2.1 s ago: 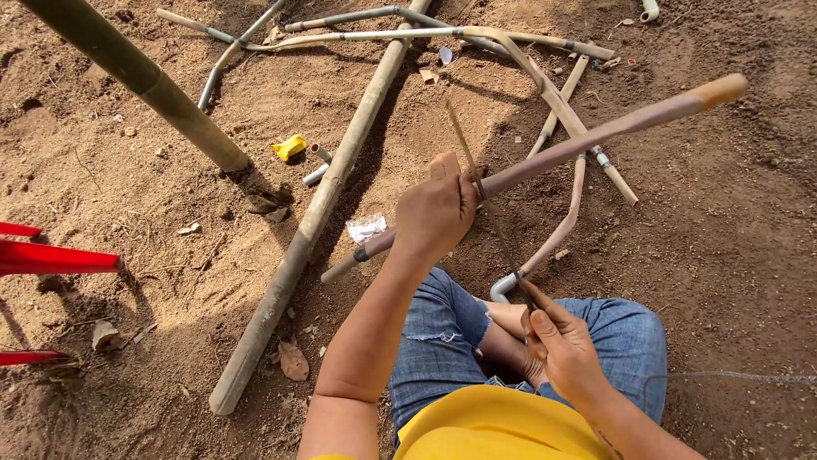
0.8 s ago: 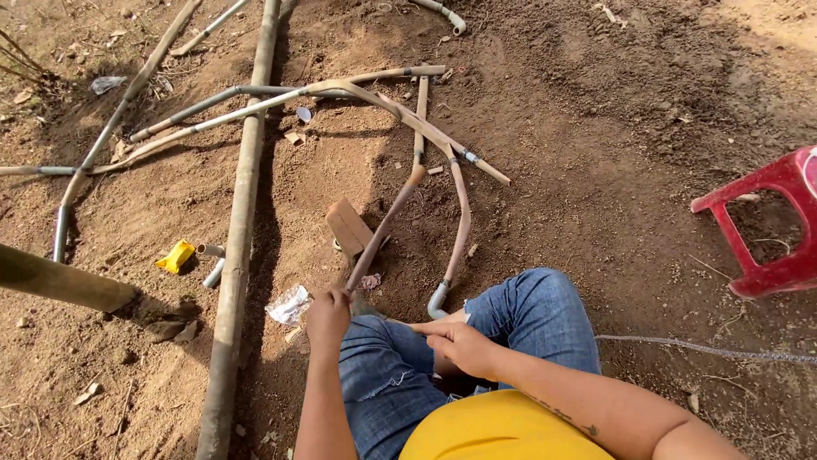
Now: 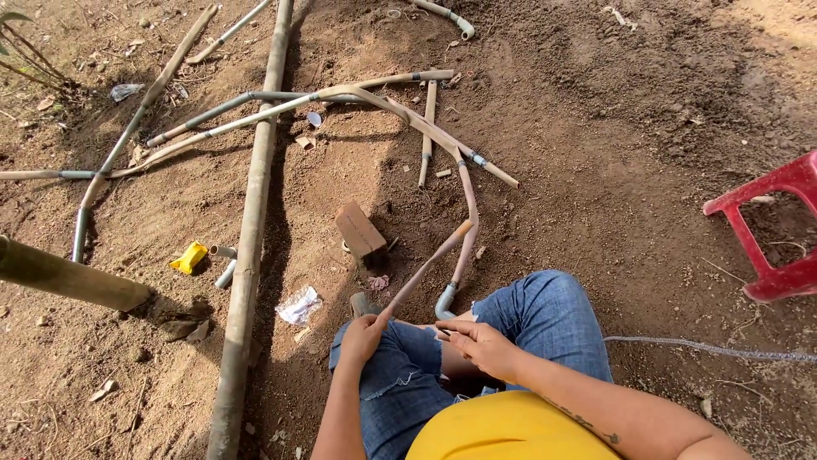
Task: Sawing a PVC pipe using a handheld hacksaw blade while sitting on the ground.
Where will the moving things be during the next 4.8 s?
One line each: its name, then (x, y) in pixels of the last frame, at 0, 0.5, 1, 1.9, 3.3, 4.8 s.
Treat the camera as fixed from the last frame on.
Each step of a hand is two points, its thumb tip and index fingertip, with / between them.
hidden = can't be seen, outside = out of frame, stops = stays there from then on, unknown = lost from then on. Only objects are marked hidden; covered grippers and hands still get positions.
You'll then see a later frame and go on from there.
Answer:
pinkish PVC pipe with orange tip: (400, 296) (398, 287) (406, 278) (442, 268) (454, 174) (473, 247)
hacksaw blade: (411, 325) (405, 314) (413, 286) (491, 272) (582, 255) (478, 284)
left hand: (389, 310)/(384, 332) (385, 306)/(380, 310) (396, 294)/(393, 291) (428, 298)/(433, 295) (442, 219)/(435, 213) (449, 260)/(449, 263)
right hand: (452, 337)/(434, 326) (454, 331)/(437, 318) (468, 338)/(454, 319) (526, 321)/(517, 296) (578, 355)/(584, 326) (521, 368)/(508, 328)

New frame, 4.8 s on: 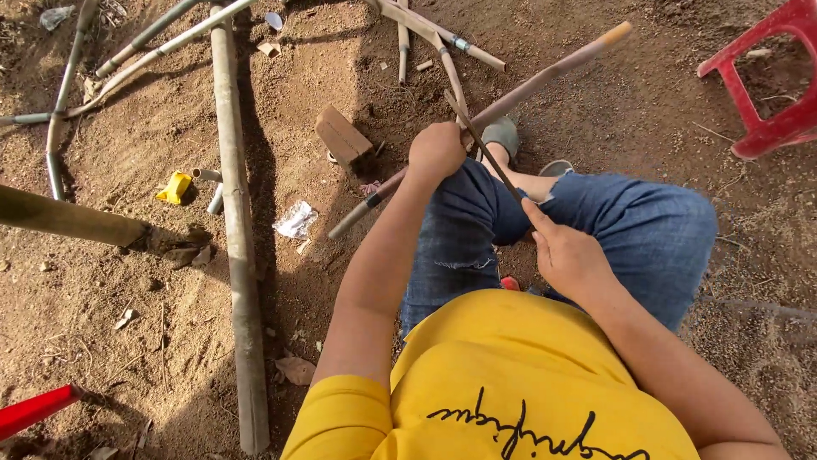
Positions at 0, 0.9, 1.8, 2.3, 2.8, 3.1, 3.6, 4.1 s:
pinkish PVC pipe with orange tip: (477, 123) (488, 119) (481, 154) (475, 155) (479, 151) (466, 144) (474, 149) (481, 152)
hacksaw blade: (489, 156) (489, 147) (485, 169) (486, 179) (488, 181) (488, 186) (488, 184) (488, 176)
left hand: (453, 141)/(453, 146) (457, 125)/(455, 147) (465, 152)/(460, 169) (460, 153)/(459, 169) (459, 151)/(456, 171) (449, 144)/(449, 165) (454, 147)/(452, 166) (460, 148)/(456, 168)
right hand: (539, 232)/(524, 196) (537, 214)/(525, 174) (520, 216)/(510, 200) (524, 222)/(514, 207) (523, 221)/(512, 208) (524, 227)/(511, 214) (526, 230)/(513, 219) (523, 223)/(511, 209)

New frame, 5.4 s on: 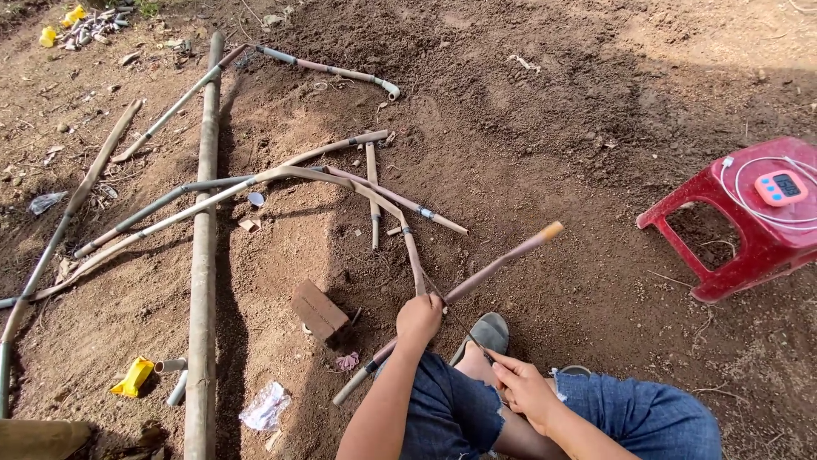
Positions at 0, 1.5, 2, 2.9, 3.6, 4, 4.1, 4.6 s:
pinkish PVC pipe with orange tip: (451, 298) (460, 307) (459, 315) (453, 301) (435, 295) stops
left hand: (431, 298)/(431, 314) (444, 305)/(443, 320) (446, 322)/(440, 323) (444, 312)/(435, 320) stops
right hand: (497, 369)/(486, 354) (504, 363)/(493, 351) (505, 375)/(493, 358) (495, 362)/(483, 348) (506, 379)/(494, 364) (504, 374)/(491, 359) (506, 378)/(493, 362) (508, 381)/(496, 364)

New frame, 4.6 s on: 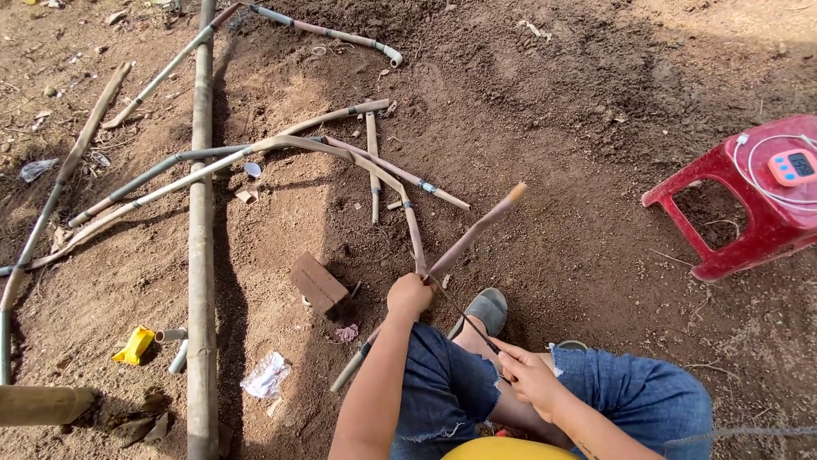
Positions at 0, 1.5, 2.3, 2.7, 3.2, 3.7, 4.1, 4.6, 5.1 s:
pinkish PVC pipe with orange tip: (433, 273) (436, 277) (432, 272) (437, 278) (439, 276) (449, 278) stops
left hand: (434, 284)/(426, 295) (437, 287)/(428, 295) (434, 283)/(424, 290) (435, 287)/(422, 278) (431, 286)/(423, 290) (439, 286)/(425, 276) (447, 291)/(435, 298) stops
right hand: (500, 353)/(488, 337) (492, 343)/(480, 327) (492, 348)/(480, 331) (488, 344)/(475, 327) (490, 344)/(478, 328) (490, 337)/(478, 322) (493, 339)/(481, 325) (487, 340)/(476, 345) (488, 342)/(482, 353)

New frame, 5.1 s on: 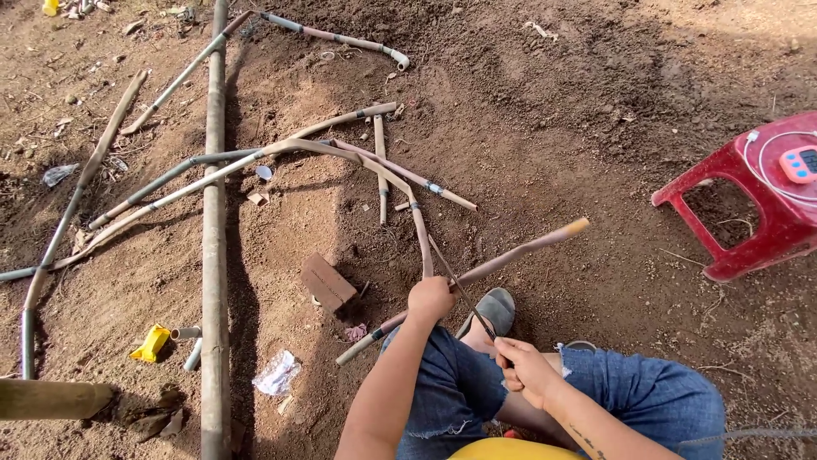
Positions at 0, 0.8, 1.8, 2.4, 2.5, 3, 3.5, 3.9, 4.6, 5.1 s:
pinkish PVC pipe with orange tip: (463, 280) (444, 270) (440, 275) (445, 272) (457, 273) (465, 279) (461, 283) (447, 278) (456, 275) (456, 288)
hacksaw blade: (463, 293) (467, 304) (467, 314) (468, 309) (466, 295) (465, 290) (462, 292) (465, 307) (462, 298) (463, 318)
left hand: (453, 291)/(444, 296) (446, 282)/(437, 289) (440, 285)/(431, 295) (443, 282)/(426, 267) (449, 282)/(436, 280) (455, 287)/(446, 296) (452, 292)/(444, 299) (444, 288)/(435, 296) (445, 289)/(439, 291) (444, 305)/(440, 304)
right hand: (501, 340)/(495, 351) (509, 353)/(496, 343) (509, 360)/(497, 354) (511, 356)/(498, 347) (505, 343)/(492, 331) (500, 338)/(489, 325) (499, 340)/(487, 328) (503, 347)/(492, 336) (492, 338)/(487, 326) (502, 368)/(497, 356)

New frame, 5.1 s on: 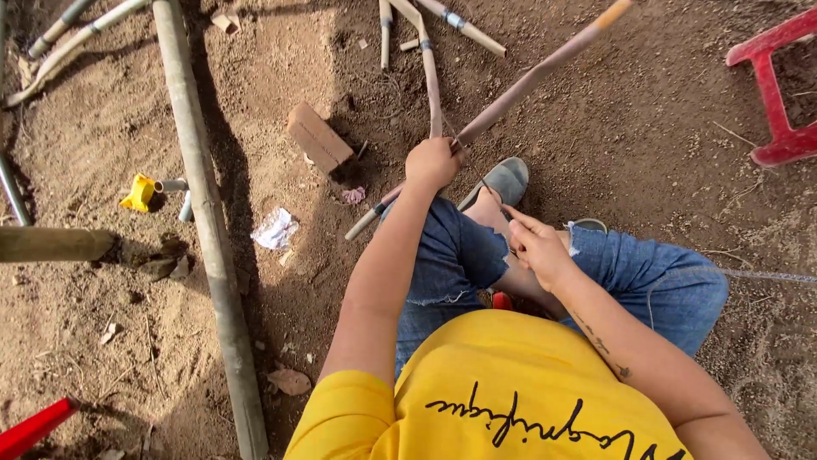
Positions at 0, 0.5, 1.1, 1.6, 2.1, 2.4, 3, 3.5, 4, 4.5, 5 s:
pinkish PVC pipe with orange tip: (470, 133) (476, 148) (471, 157) (466, 140) (461, 148) (461, 148) (463, 153) (466, 150) (472, 135) (482, 129) (501, 130)
hacksaw blade: (475, 169) (471, 160) (481, 181) (474, 165) (484, 170) (474, 168) (472, 165) (472, 163) (478, 155) (499, 179) (504, 165)
left hand: (454, 153)/(449, 152) (450, 158)/(446, 163) (456, 165)/(449, 164) (454, 153)/(441, 155) (453, 160)/(440, 160) (449, 161)/(439, 165) (458, 171)/(449, 171) (462, 168)/(449, 169) (459, 146)/(461, 153) (466, 141)/(469, 139) (483, 148)/(475, 137)
right hand: (513, 224)/(507, 210) (515, 219)/(509, 206) (513, 222)/(509, 211) (510, 216)/(505, 206) (524, 226)/(512, 193) (523, 241)/(509, 204) (524, 241)/(508, 208) (525, 239)/(507, 205) (530, 240)/(516, 203) (536, 234)/(528, 214) (548, 234)/(540, 217)

